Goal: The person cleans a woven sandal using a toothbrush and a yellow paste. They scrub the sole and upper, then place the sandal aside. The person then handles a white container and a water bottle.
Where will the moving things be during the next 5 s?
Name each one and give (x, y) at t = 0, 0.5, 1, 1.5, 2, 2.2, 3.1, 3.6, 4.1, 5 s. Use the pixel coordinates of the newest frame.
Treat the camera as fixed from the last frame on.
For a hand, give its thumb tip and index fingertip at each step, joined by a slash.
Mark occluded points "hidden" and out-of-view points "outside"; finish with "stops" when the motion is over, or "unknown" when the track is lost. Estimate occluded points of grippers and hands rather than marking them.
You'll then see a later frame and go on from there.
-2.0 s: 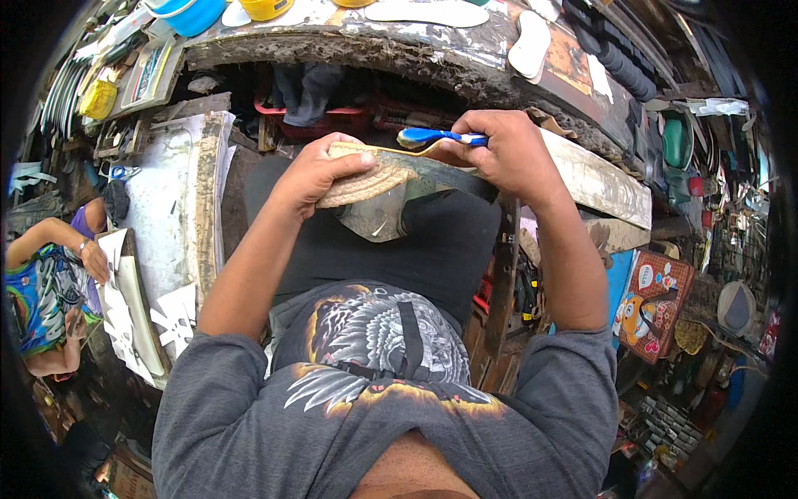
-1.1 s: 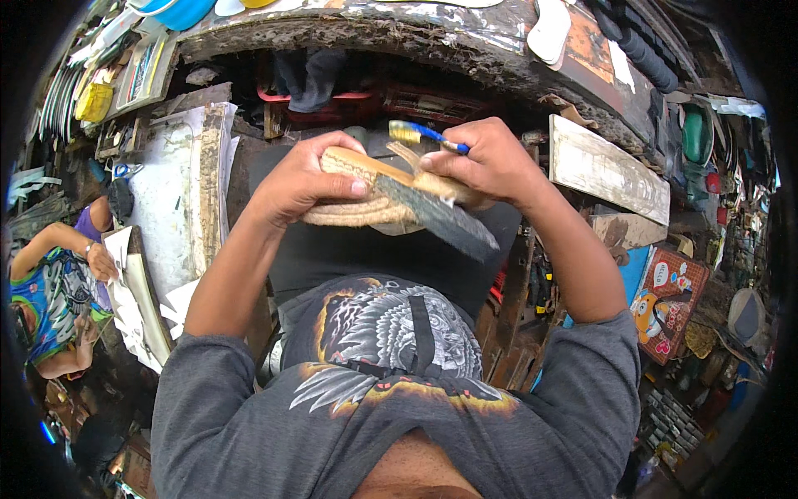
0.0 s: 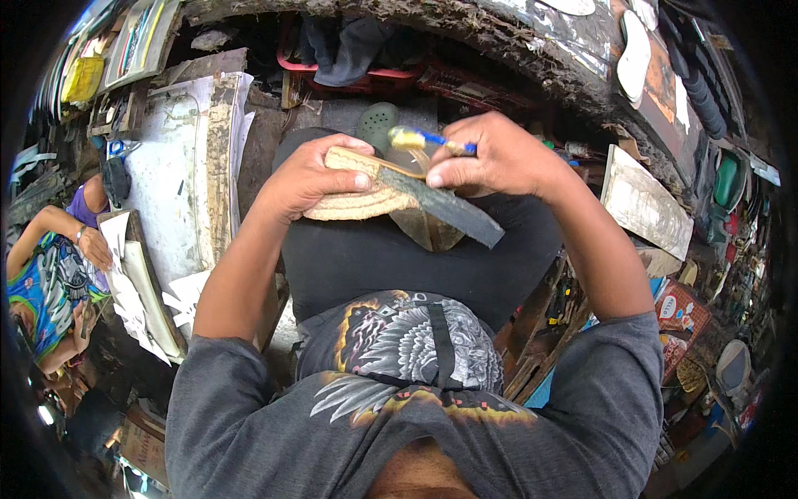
woven wedge sandal with black sole: (397, 197) (399, 199) (393, 209) (388, 217) (370, 196) (361, 220) (315, 266) (369, 269) (376, 186) (382, 137)
blue toothbrush: (433, 140) (417, 151) (427, 151) (387, 170) (353, 89) (347, 60) (334, 119) (418, 59) (592, 79) outside
tan insole: (399, 166) (392, 167) (376, 172) (378, 183) (375, 160) (384, 161) (366, 192) (419, 172) (333, 117) (339, 90)
left hand: (368, 178)/(369, 154) (372, 184)/(370, 160) (360, 194)/(366, 169) (368, 206)/(372, 174) (325, 168)/(346, 154) (314, 155)/(358, 150) (315, 179)/(364, 197) (318, 180)/(386, 198) (298, 129)/(331, 132) (335, 121)/(341, 120)
right hand: (429, 182)/(442, 173) (419, 186)/(430, 175) (414, 190)/(428, 183) (395, 170)/(407, 174) (352, 106)/(368, 119) (349, 84)/(375, 111) (349, 130)/(370, 134) (404, 73)/(422, 93) (551, 81)/(545, 97) outside

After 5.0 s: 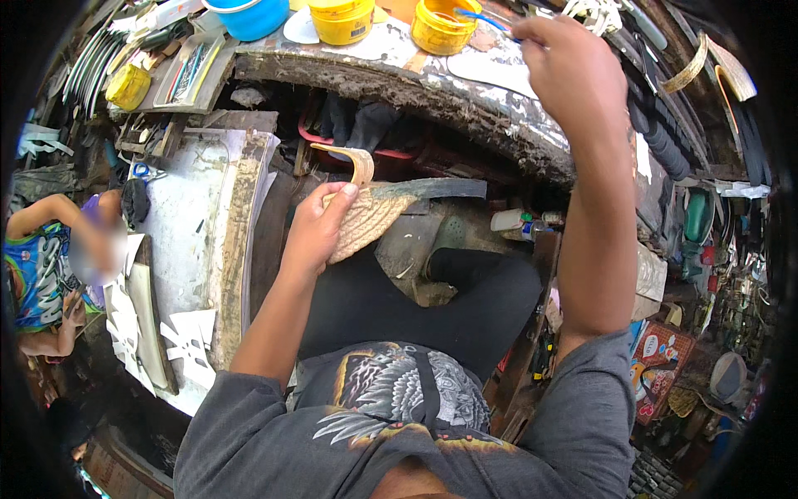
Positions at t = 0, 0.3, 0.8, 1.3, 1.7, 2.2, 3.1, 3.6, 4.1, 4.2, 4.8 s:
woven wedge sandal with black sole: (389, 206) (387, 203) (382, 189) (386, 255) (394, 285) (388, 293) (377, 319) (375, 312) (374, 308) (373, 306) (371, 298)
blue toothbrush: (486, 21) (449, 14) (509, 5) (444, 199) (446, 245) (440, 252) (446, 268) (444, 282) (448, 291) (439, 271) (429, 268)
tan insole: (357, 162) (358, 155) (346, 144) (389, 182) (415, 210) (421, 219) (429, 243) (417, 239) (414, 241) (413, 238) (408, 235)
left hand: (352, 188)/(355, 189) (349, 185)/(351, 186) (334, 168)/(341, 170) (356, 196)/(368, 204) (386, 220)/(383, 224) (394, 230)/(383, 226) (386, 271)/(382, 237) (387, 261)/(380, 243) (384, 256)/(377, 237) (384, 254)/(377, 236) (378, 243)/(376, 235)
right hand: (530, 30)/(531, 13) outside (532, 17)/(528, 11) (492, 200)/(493, 185) (492, 233)/(496, 221) (484, 239)/(488, 227) (499, 250)/(501, 235) (492, 267)/(495, 250) (495, 275)/(497, 261) (488, 262)/(489, 248) (473, 267)/(476, 256)

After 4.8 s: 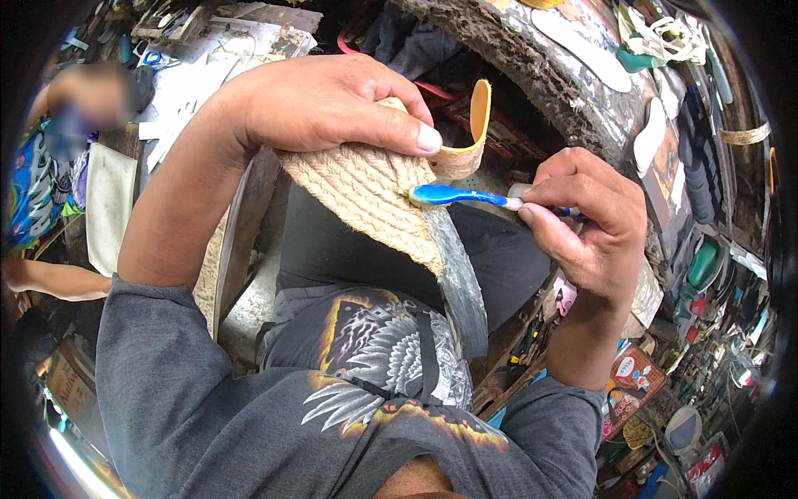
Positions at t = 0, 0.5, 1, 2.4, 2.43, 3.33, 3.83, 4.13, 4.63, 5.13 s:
woven wedge sandal with black sole: (401, 215) (400, 212) (398, 212) (378, 197) (377, 197) (407, 166) (435, 194) (431, 201) (433, 214) (433, 220)
blue toothbrush: (480, 197) (474, 198) (471, 194) (541, 173) (570, 150) (585, 231) (643, 263) (643, 237) (496, 107) (400, 120)
tan insole: (466, 152) (465, 149) (463, 152) (429, 132) (428, 131) (414, 91) (442, 100) (440, 115) (465, 146) (422, 158)
left hand: (437, 146)/(420, 145) (431, 144)/(420, 139) (430, 147)/(419, 141) (373, 121)/(395, 120) (373, 117)/(394, 120) (368, 84)/(389, 95) (409, 175)/(408, 104) (409, 185)/(411, 114) (418, 193)/(423, 131) (428, 201)/(422, 151)
right hand: (530, 210)/(538, 197) (526, 211)/(537, 201) (528, 203)/(538, 196) (577, 204)/(581, 200) (594, 197)/(595, 194) (600, 261)/(600, 250) (607, 252)/(601, 242) (606, 230)/(595, 218) (505, 141)/(506, 123) (428, 146)/(436, 129)

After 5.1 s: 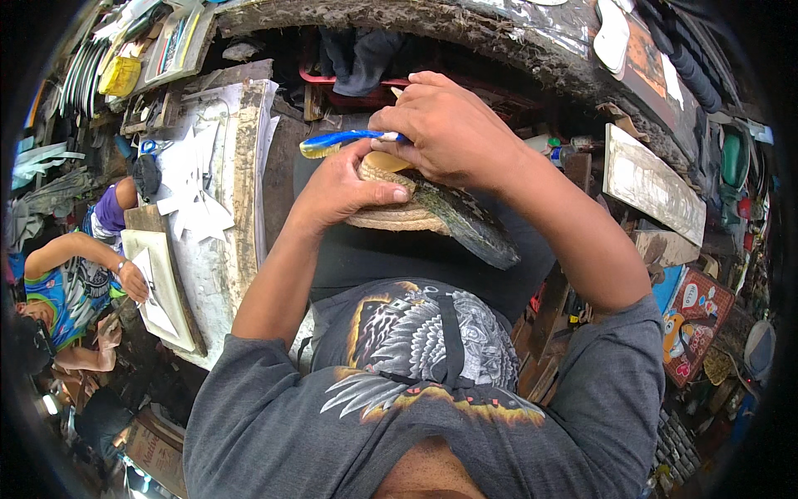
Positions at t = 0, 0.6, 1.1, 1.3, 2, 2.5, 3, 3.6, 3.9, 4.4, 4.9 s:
woven wedge sandal with black sole: (424, 212) (434, 218) (440, 223) (444, 215) (452, 218) (455, 165) (387, 117) (396, 117) (435, 105) (502, 99) (508, 103)
blue toothbrush: (353, 137) (365, 120) (350, 100) (352, 77) (361, 46) hidden (644, 2) outside (666, 106) (574, 223) (549, 194)
tan insole: (389, 161) (397, 163) (424, 156) (419, 144) (418, 128) (691, 50) (633, 58) (580, 22) (595, 20) stops
left hand: (407, 198)/(396, 153) (411, 196)/(413, 163) (419, 188)/(427, 161) (421, 179)/(429, 154) (424, 183)/(431, 152) (429, 150)/(423, 123) (330, 123)/(321, 101) (347, 133)/(329, 106) (393, 137)/(358, 89) (487, 148)/(440, 86) (482, 110)/(462, 96)
right hand: (387, 149)/(389, 131) (383, 140)/(402, 127) (381, 112)/(403, 100) (382, 95)/(404, 89) (389, 64)/(417, 66) (685, 14)/(693, 25) (646, 21)/(665, 44) outside (639, 90)/(623, 92) (554, 213)/(539, 209) (533, 205)/(522, 189)

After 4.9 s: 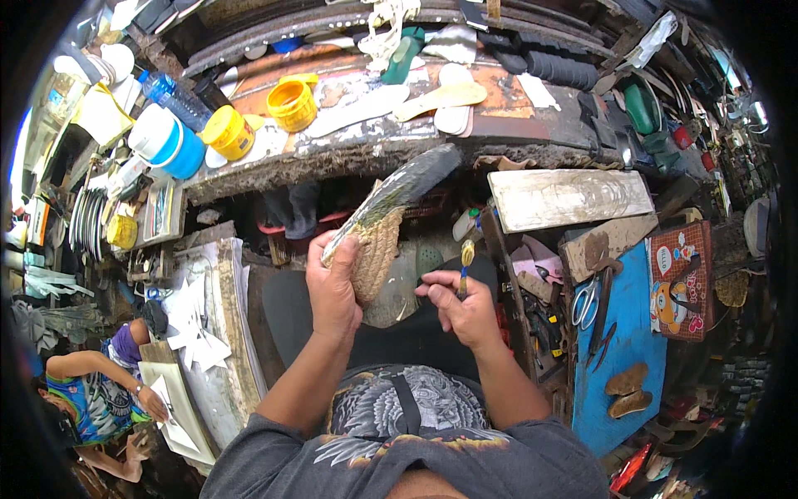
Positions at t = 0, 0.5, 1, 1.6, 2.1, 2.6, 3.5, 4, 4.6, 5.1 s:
woven wedge sandal with black sole: (384, 218) (445, 189) (574, 140) (551, 20) (544, 20) (537, 21) stops
blue toothbrush: (465, 268) (502, 258) (651, 210) (565, 19) (521, 81) (456, 74) (329, 93) stops
tan insole: hidden hidden hidden hidden hidden hidden hidden outside outside (603, 44)
left hand: (352, 238)/(345, 230) (423, 226)/(415, 212) (500, 239)/(501, 233) (275, 279)/(268, 271) (282, 270)/(278, 266) (303, 275)/(298, 269) (313, 281)/(302, 269) (319, 279)/(308, 268) (324, 278)/(314, 268) (366, 200)/(368, 191)
right hand: (431, 286)/(424, 277) (465, 278)/(465, 234) (597, 188)/(623, 173) (544, 24)/(582, 22) (519, 98)/(526, 95) (468, 106)/(461, 92) outside outside outside (584, 20)/(621, 13)

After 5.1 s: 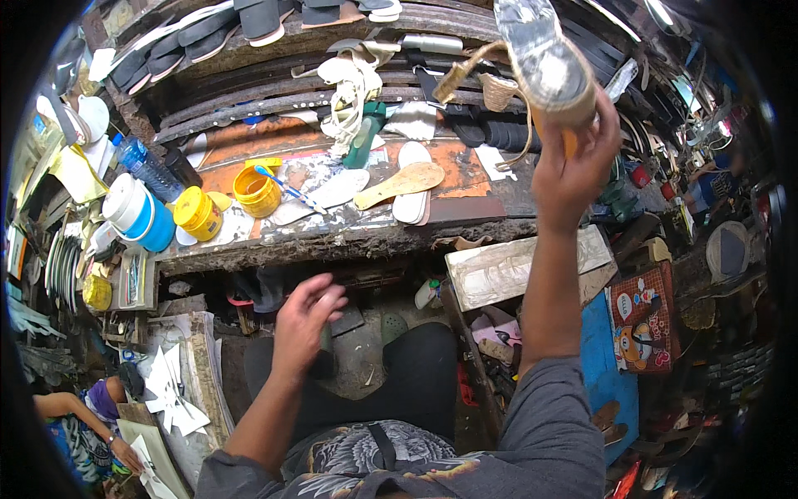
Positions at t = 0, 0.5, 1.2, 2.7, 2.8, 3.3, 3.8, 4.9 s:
tan insole: (401, 183) (401, 183) (401, 183) (401, 183) (401, 183) (401, 183) (401, 183) (420, 158)
woven wedge sandal with black sole: (546, 62) (494, 187) (434, 251) (286, 289) (291, 291) (298, 297) (307, 328) (307, 334)
tan insole: (564, 135) (571, 228) (493, 234) (487, 216) (475, 215) (473, 206) (469, 192) (453, 156)
left hand: (329, 296)/(330, 282) (499, 247)/(490, 203) (466, 310)/(436, 254) (303, 341)/(323, 262) (299, 340)/(331, 258) (309, 340)/(331, 276) (322, 380)/(330, 316) (324, 391)/(325, 322)
right hand: (545, 110)/(586, 96) (488, 278)/(512, 280) (484, 228)/(464, 233) (485, 234)/(480, 213) (474, 235)/(471, 212) (470, 223)/(488, 188) (462, 205)/(481, 172) (457, 157)/(477, 132)

